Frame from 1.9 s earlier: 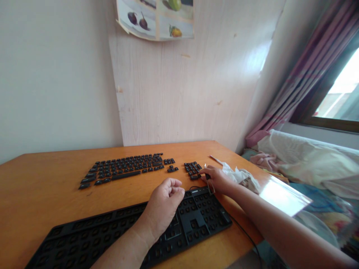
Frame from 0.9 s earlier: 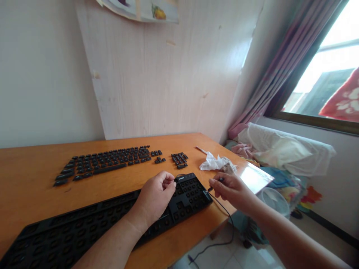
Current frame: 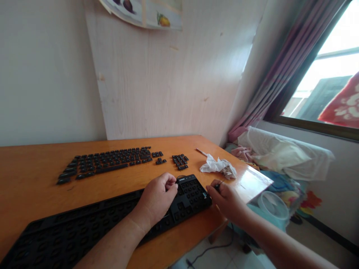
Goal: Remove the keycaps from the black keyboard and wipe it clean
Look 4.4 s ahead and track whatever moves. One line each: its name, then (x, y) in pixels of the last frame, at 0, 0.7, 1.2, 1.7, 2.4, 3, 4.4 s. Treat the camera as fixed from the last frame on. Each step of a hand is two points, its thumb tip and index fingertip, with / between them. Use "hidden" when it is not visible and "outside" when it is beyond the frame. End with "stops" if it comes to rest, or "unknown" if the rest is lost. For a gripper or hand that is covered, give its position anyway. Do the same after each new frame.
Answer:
black wire keycap puller: (217, 188) (219, 186) (224, 180) (199, 174) (193, 182) (196, 178) (201, 160)
long black keycap: (206, 197) (207, 196) (210, 191) (183, 179) (176, 181) (183, 178) (189, 165)
left hand: (178, 185)/(178, 186) (177, 193)/(179, 190) (178, 194)/(180, 191) (185, 189)/(184, 179) (179, 183)/(178, 179) (179, 182)/(175, 175) (172, 174)/(169, 174)
right hand: (207, 187)/(211, 196) (209, 186)/(213, 194) (214, 178)/(218, 187) (189, 173)/(192, 180) (184, 180)/(181, 175) (188, 183)/(185, 172) (196, 160)/(194, 159)

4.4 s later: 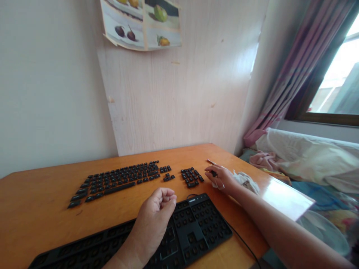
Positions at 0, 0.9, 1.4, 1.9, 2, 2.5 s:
black wire keycap puller: (214, 174) (218, 186) (197, 233) outside outside outside
left hand: (178, 198)/(176, 196) (181, 204)/(185, 204) (209, 259)/(203, 242) outside outside outside
right hand: (208, 175)/(205, 173) (212, 186)/(205, 174) (206, 230)/(192, 197) outside/(157, 248) outside/(154, 257) outside

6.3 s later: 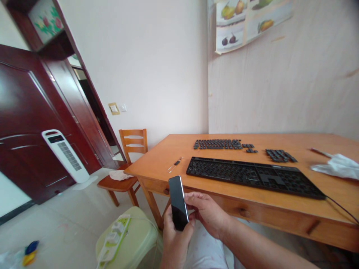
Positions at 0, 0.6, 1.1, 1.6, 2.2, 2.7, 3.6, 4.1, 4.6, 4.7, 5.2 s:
smartphone: (178, 203) (181, 202) (178, 204) (180, 203) (181, 203) (181, 202) (181, 201) (187, 204) (189, 205) (187, 203) (184, 202)
left hand: (190, 218)/(177, 203) (194, 218)/(177, 202) (166, 208)/(174, 206) unknown
right hand: (187, 200)/(182, 203) (189, 199)/(187, 203) (183, 213)/(182, 205) (188, 191)/(187, 200) (189, 192)/(185, 199) (190, 197)/(184, 201) (187, 212)/(188, 207) (192, 190)/(194, 175) (192, 187)/(193, 175) (192, 189)/(194, 176) (189, 214)/(188, 204)

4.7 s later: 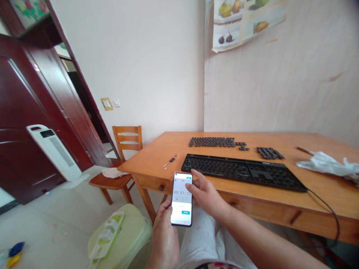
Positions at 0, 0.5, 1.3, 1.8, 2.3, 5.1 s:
smartphone: (182, 199) (179, 197) (184, 198) (186, 198) (182, 196) (156, 206)
right hand: (187, 185)/(189, 172) (183, 209)/(183, 200) (189, 183)/(193, 168) (187, 183)/(192, 173) (190, 189)/(185, 188) (191, 191)/(190, 195)

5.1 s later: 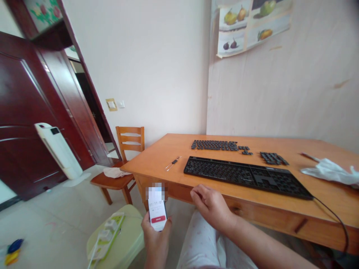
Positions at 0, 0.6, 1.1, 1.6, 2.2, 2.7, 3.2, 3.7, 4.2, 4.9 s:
smartphone: (157, 208) (140, 228) (134, 237) (134, 231) (133, 230) (133, 227) (133, 227) (133, 226) (136, 217) hidden
left hand: (169, 216)/(153, 211) (150, 235)/(141, 239) (145, 241)/(133, 248) (144, 235)/(130, 245) (142, 234)/(130, 244) (142, 232)/(130, 241) (141, 231)/(130, 240) (142, 226)/(129, 234) (155, 200)/(150, 198) (172, 162)/(167, 161)
right hand: (193, 194)/(192, 198) (190, 187)/(193, 193) (188, 186)/(190, 191) (188, 185)/(189, 189) (188, 185)/(190, 189) (189, 185)/(189, 188) (189, 185)/(189, 188) (189, 184)/(188, 187) (196, 181)/(195, 185) (249, 182)/(255, 193)

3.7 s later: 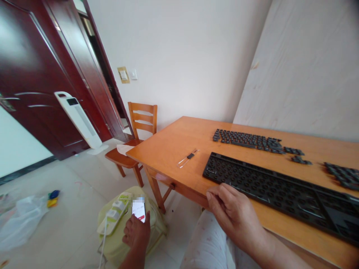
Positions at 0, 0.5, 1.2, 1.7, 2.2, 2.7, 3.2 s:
black wire keycap puller: (191, 156) (191, 156) (191, 156) (186, 152) (183, 148) stops
left hand: (147, 212)/(134, 217) (161, 195)/(156, 191) (186, 155)/(180, 151) unknown
right hand: (211, 198)/(208, 201) (225, 200)/(222, 206) (329, 227)/(341, 253) (318, 223)/(332, 248) (315, 221)/(328, 245) (310, 221)/(323, 245) (312, 221)/(319, 243)

